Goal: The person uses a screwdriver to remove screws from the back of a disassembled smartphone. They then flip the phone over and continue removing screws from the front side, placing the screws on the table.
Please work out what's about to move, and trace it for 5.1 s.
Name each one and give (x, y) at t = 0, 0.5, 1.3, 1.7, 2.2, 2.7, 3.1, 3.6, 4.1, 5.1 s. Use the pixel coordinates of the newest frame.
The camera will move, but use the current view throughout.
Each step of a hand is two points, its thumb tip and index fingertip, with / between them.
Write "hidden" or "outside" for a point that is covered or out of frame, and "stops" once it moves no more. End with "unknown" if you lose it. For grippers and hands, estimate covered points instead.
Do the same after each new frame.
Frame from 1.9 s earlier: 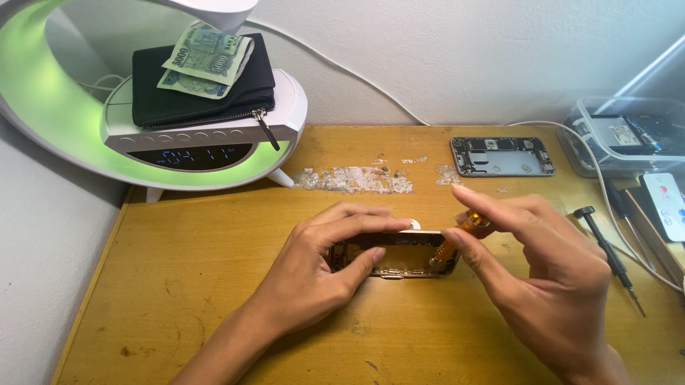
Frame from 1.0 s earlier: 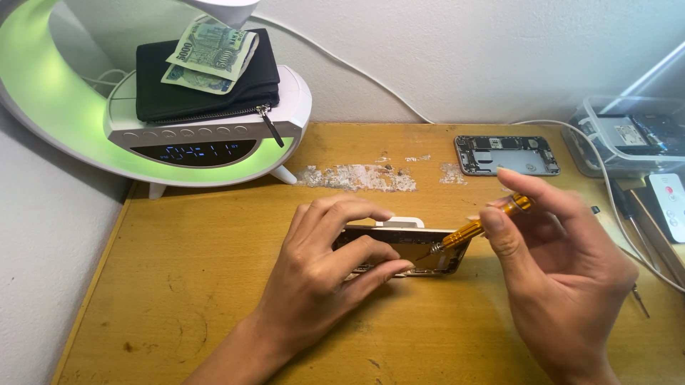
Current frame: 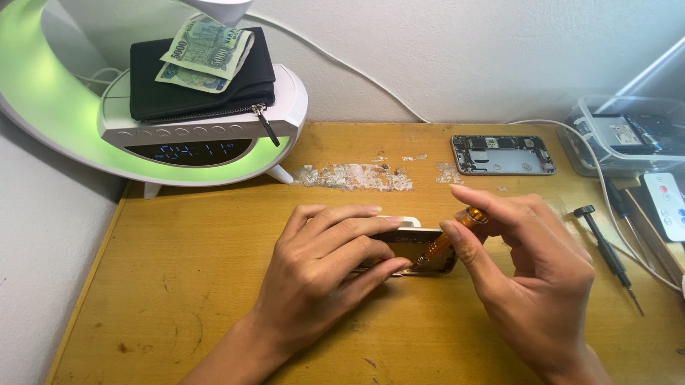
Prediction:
gold precision screwdriver: (445, 240) (438, 237) (435, 238) (437, 239) (432, 234) (428, 240) (434, 239) stops
left hand: (405, 260)/(388, 259) (401, 257)/(390, 254) (402, 257)/(387, 254) (402, 257)/(389, 253) (401, 256)/(390, 251) (404, 257)/(389, 252) (406, 264)/(383, 260) (409, 270)/(385, 265) (408, 277)/(376, 273) (411, 279)/(374, 274)
right hand: (449, 226)/(462, 189) (422, 221)/(442, 182) (434, 224)/(433, 190) (431, 222)/(433, 186) (422, 225)/(438, 177) (430, 229)/(436, 194) (440, 225)/(441, 191) (421, 240)/(436, 202) (426, 233)/(449, 191) (441, 232)/(447, 188)

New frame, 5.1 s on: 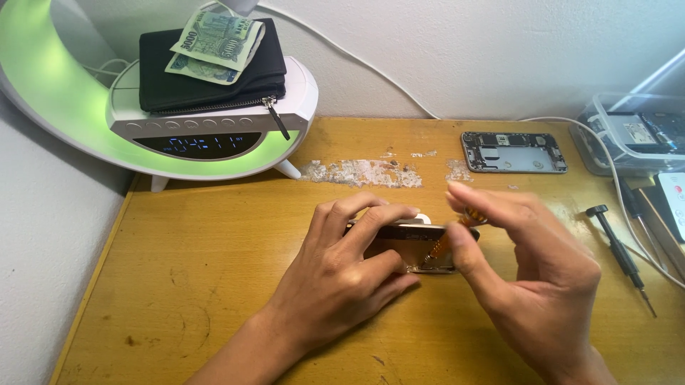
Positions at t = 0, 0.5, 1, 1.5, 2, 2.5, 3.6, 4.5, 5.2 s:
gold precision screwdriver: (446, 241) (456, 240) (466, 230) (448, 240) (449, 241) (450, 241) (431, 229) stops
left hand: (422, 277)/(384, 271) (422, 278)/(390, 268) (419, 268)/(401, 254) (396, 229)/(398, 218) (401, 236)/(393, 226) (404, 238)/(389, 229) (401, 235)/(393, 229) (407, 242)/(397, 237) (417, 263)/(398, 258)
right hand: (454, 229)/(461, 185) (463, 224)/(487, 186) (476, 213)/(504, 174) (455, 221)/(474, 189) (457, 223)/(475, 192) (457, 223)/(474, 193) (434, 220)/(434, 184) (425, 226)/(437, 191) (429, 226)/(445, 187)

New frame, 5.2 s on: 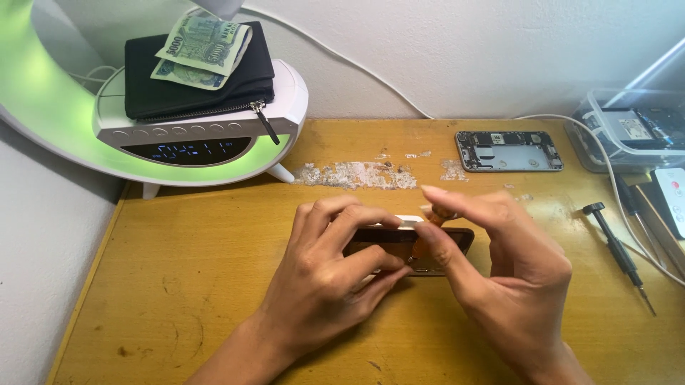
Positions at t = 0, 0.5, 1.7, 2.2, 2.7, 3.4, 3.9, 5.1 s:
gold precision screwdriver: (425, 237) (427, 235) (456, 216) (420, 236) (420, 236) (413, 236) stops
left hand: (411, 267)/(392, 263) (411, 280)/(382, 275) (390, 240)/(390, 236) (377, 221)/(375, 215) (379, 225)/(377, 220) stops
right hand: (422, 230)/(437, 190) (429, 228)/(441, 185) (468, 201)/(495, 161) (422, 225)/(442, 187) (423, 226)/(440, 184) (409, 229)/(422, 189) stops

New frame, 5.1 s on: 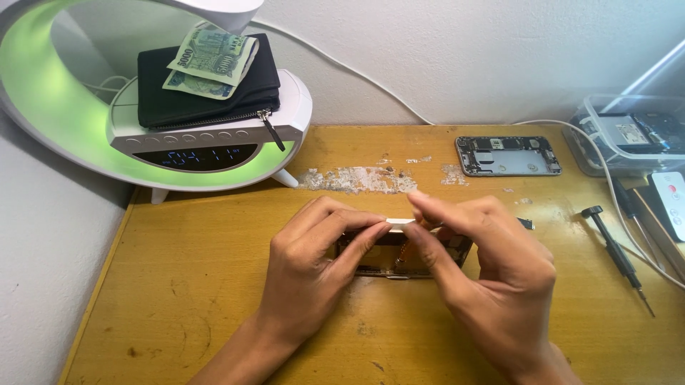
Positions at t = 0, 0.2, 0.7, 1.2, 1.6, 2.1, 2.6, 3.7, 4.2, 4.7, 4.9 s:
gold precision screwdriver: (412, 242) (411, 242) (414, 240) (416, 236) (450, 221) (470, 214) (469, 213) (516, 224) (503, 237) (524, 235) (542, 228)
left hand: (381, 230)/(379, 222) (381, 229)/(380, 221) (381, 229)/(380, 220) (382, 228)/(379, 222) (392, 236)/(388, 229) (401, 254)/(396, 247) (401, 252)/(397, 246) (487, 230)/(482, 221) (487, 230)/(485, 221) (479, 225)/(476, 212) (472, 218)/(466, 205)
right hand: (407, 229)/(417, 194) (410, 228)/(415, 195) (404, 232)/(419, 191) (414, 227)/(429, 183) (448, 211)/(485, 167) (483, 192)/(522, 160) (479, 192)/(521, 160) (537, 201)/(540, 173) (518, 210)/(521, 189) (542, 210)/(547, 185) (562, 201)/(565, 183)

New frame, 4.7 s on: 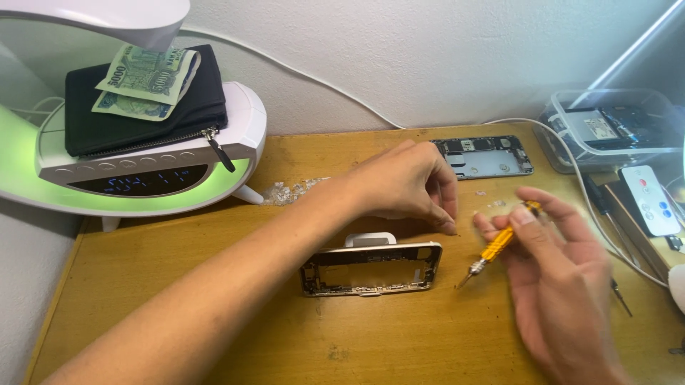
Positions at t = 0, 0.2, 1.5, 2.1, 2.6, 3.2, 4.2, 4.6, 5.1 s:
gold precision screwdriver: (498, 243) (515, 235) (440, 271) (448, 266) (437, 280) (447, 272) (582, 234) (382, 262) (362, 267)
tiny metal bracket: hidden hidden hidden hidden (384, 330) (392, 327) (502, 286) stops
left hand: (452, 233)/(449, 220) (445, 226)/(438, 213) (361, 300)/(344, 300) (368, 301)/(356, 301) (393, 324)/(375, 322) (396, 324)/(378, 319) (487, 314)/(473, 321) (295, 291)/(279, 250) (306, 285)/(304, 266)
right hand: (514, 217)/(519, 189) (534, 206)/(537, 186) (437, 262)/(475, 237) (449, 249)/(485, 224) (433, 269)/(463, 235) (452, 256)/(475, 224) (629, 188)/(644, 158) (377, 245)/(396, 199) (355, 251)/(362, 217)

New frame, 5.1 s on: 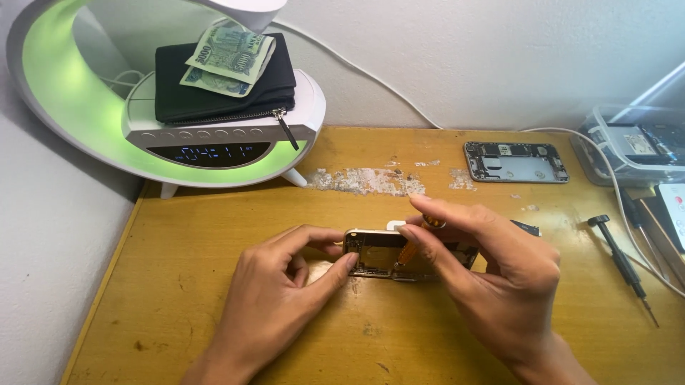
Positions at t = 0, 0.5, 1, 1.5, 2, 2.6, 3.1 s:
left hand: (351, 263)/(348, 245) (348, 259)/(348, 257) (350, 259)/(350, 259) (315, 227)/(331, 228) (246, 129)/(231, 103) (252, 117)/(234, 105) (250, 120)/(236, 105)
right hand: (406, 231)/(418, 199) (406, 227)/(419, 196) (402, 221)/(400, 184) (405, 225)/(401, 181) (407, 226)/(400, 191) (394, 234)/(390, 195) (400, 230)/(389, 197)

